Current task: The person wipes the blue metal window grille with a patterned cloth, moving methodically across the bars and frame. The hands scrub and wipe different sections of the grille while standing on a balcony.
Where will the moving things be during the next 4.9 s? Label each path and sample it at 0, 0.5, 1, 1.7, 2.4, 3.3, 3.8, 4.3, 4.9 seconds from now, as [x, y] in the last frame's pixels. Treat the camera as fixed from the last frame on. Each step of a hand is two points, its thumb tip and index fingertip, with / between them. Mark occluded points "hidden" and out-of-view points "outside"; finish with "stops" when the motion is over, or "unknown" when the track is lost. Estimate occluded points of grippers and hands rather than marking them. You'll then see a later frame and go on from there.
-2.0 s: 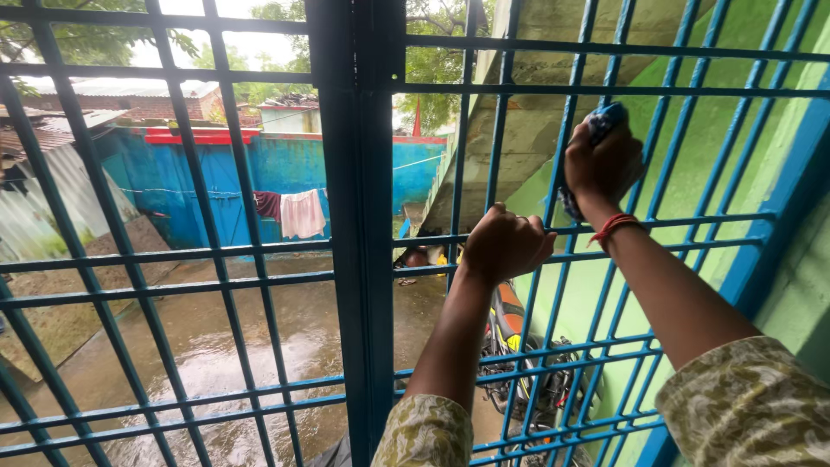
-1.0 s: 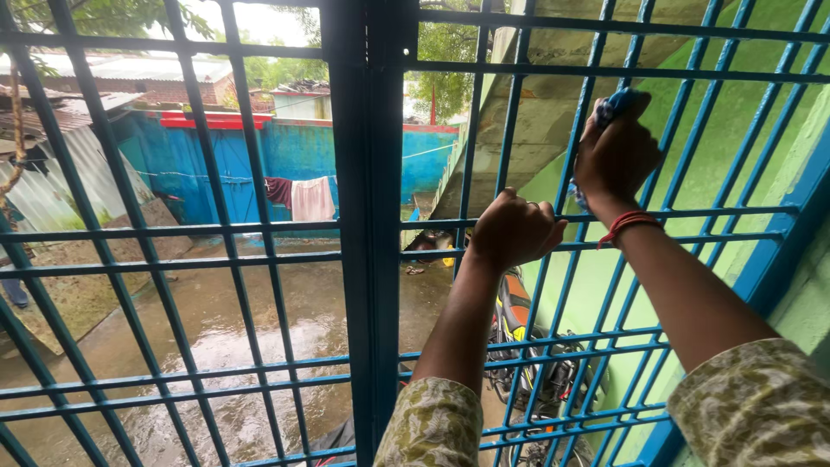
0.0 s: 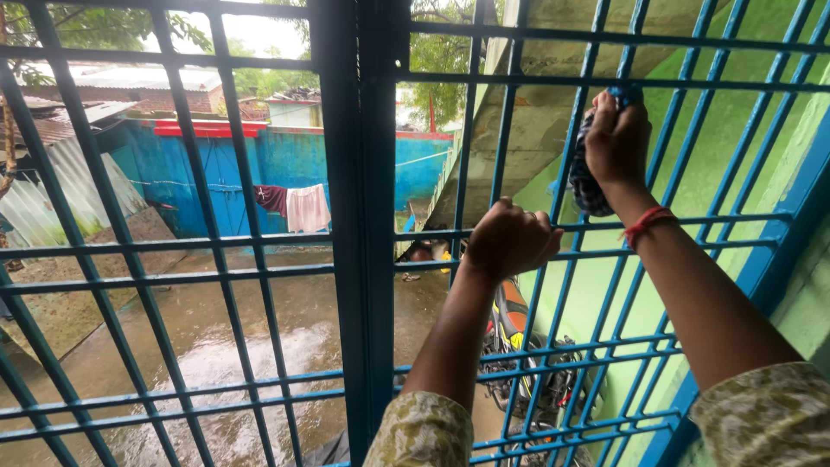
blue patterned cloth: [591, 153] [596, 157] [600, 159] [579, 196] [580, 200] [583, 203] [589, 193] stops
right hand: [608, 91]/[597, 100] [595, 138]/[588, 152] [587, 149]/[586, 164] [603, 162]/[593, 189] [596, 177]/[591, 204] [592, 174]/[591, 196] [564, 202]/[586, 221] [565, 198]/[574, 212] [570, 199]/[578, 212]

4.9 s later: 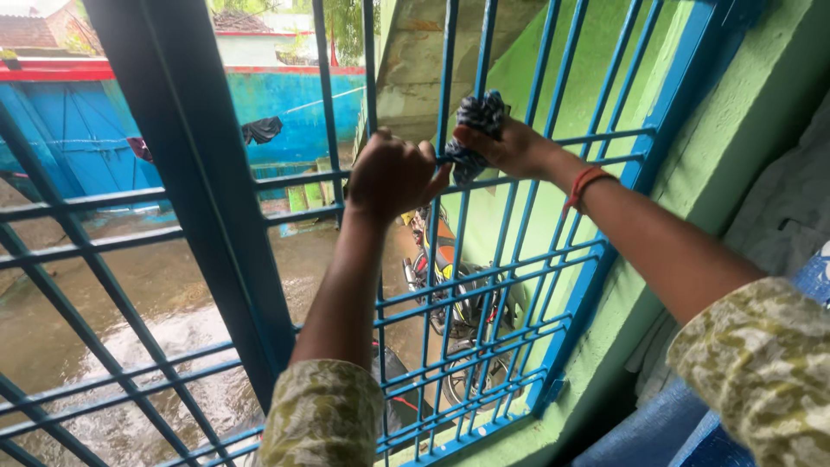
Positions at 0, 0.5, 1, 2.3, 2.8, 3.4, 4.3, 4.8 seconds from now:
left hand: [451, 165]/[411, 171] [448, 167]/[415, 170] [456, 167]/[422, 183] [453, 168]/[419, 180] [452, 170]/[417, 183] [452, 171]/[416, 183] [447, 170]/[412, 176] [459, 186]/[408, 194]
right hand: [454, 135]/[468, 149] [453, 128]/[466, 143] [470, 129]/[479, 141] [468, 133]/[488, 133] [468, 135]/[486, 138] [473, 135]/[490, 139] [459, 134]/[475, 141] [447, 143]/[465, 154]

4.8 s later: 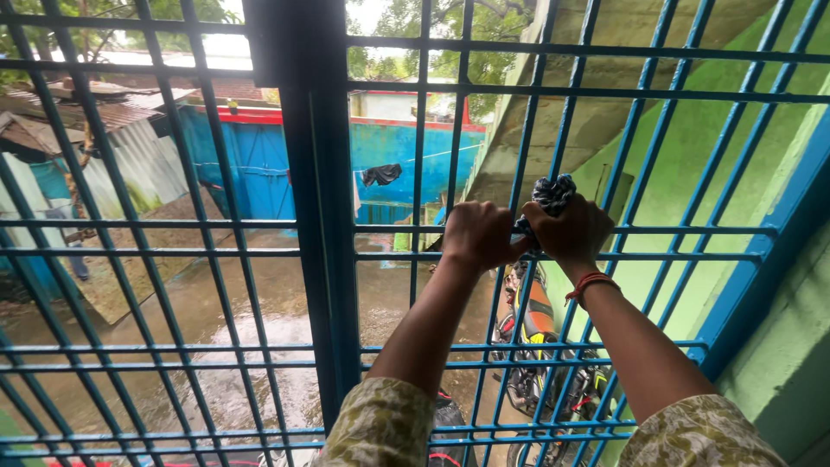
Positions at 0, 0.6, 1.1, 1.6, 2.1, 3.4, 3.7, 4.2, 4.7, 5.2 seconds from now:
blue patterned cloth: [549, 200] [544, 200] [542, 195] [532, 195] [534, 194] [583, 207] [562, 231] [540, 204] [543, 207] [548, 227]
left hand: [538, 247]/[487, 247] [533, 260]/[494, 241] [523, 255]/[487, 238] [517, 250]/[476, 246] [523, 257]/[483, 241] [545, 249]/[488, 241] [542, 245]/[493, 241] [547, 251]/[491, 239] [540, 246]/[489, 231] [532, 246]/[488, 233]
right hand: [532, 205]/[549, 217] [526, 203]/[548, 212] [524, 197]/[544, 198] [519, 203]/[538, 211] [518, 203]/[530, 203] [574, 232]/[606, 167] [549, 247]/[582, 203] [547, 229]/[562, 214] [538, 229]/[561, 220] [549, 230]/[566, 214]

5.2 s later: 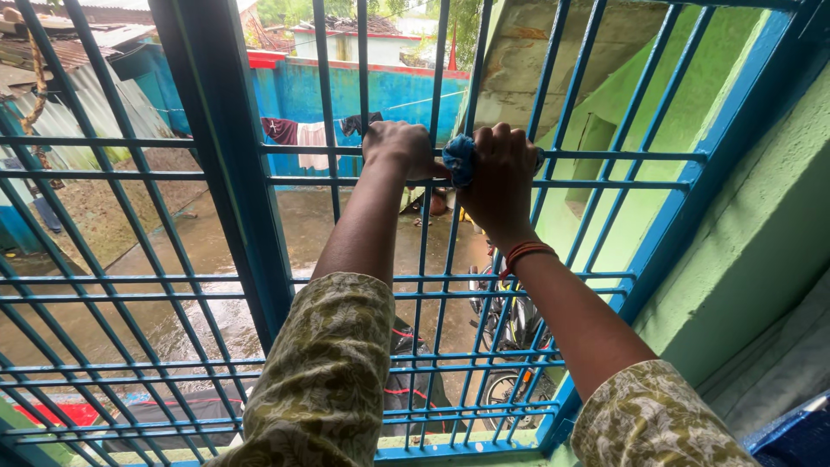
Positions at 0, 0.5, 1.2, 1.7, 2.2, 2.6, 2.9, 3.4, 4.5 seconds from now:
blue patterned cloth: [460, 160] [458, 142] [459, 165] [471, 162] [435, 128] [452, 44] [439, 129] [479, 165] [472, 167]
left hand: [453, 183]/[411, 169] [454, 185]/[410, 165] [451, 188]/[410, 174] [450, 188]/[406, 174] [435, 187]/[407, 165] [446, 185]/[402, 173] [445, 186]/[402, 170] [452, 162]/[403, 166] [402, 141]/[398, 137]
right hand: [463, 164]/[477, 145] [464, 166]/[482, 151] [453, 159]/[470, 144] [452, 156]/[480, 123] [421, 157]/[440, 120] [458, 78]/[466, 32] [448, 148]/[446, 118] [451, 168]/[494, 142] [457, 174]/[480, 173]

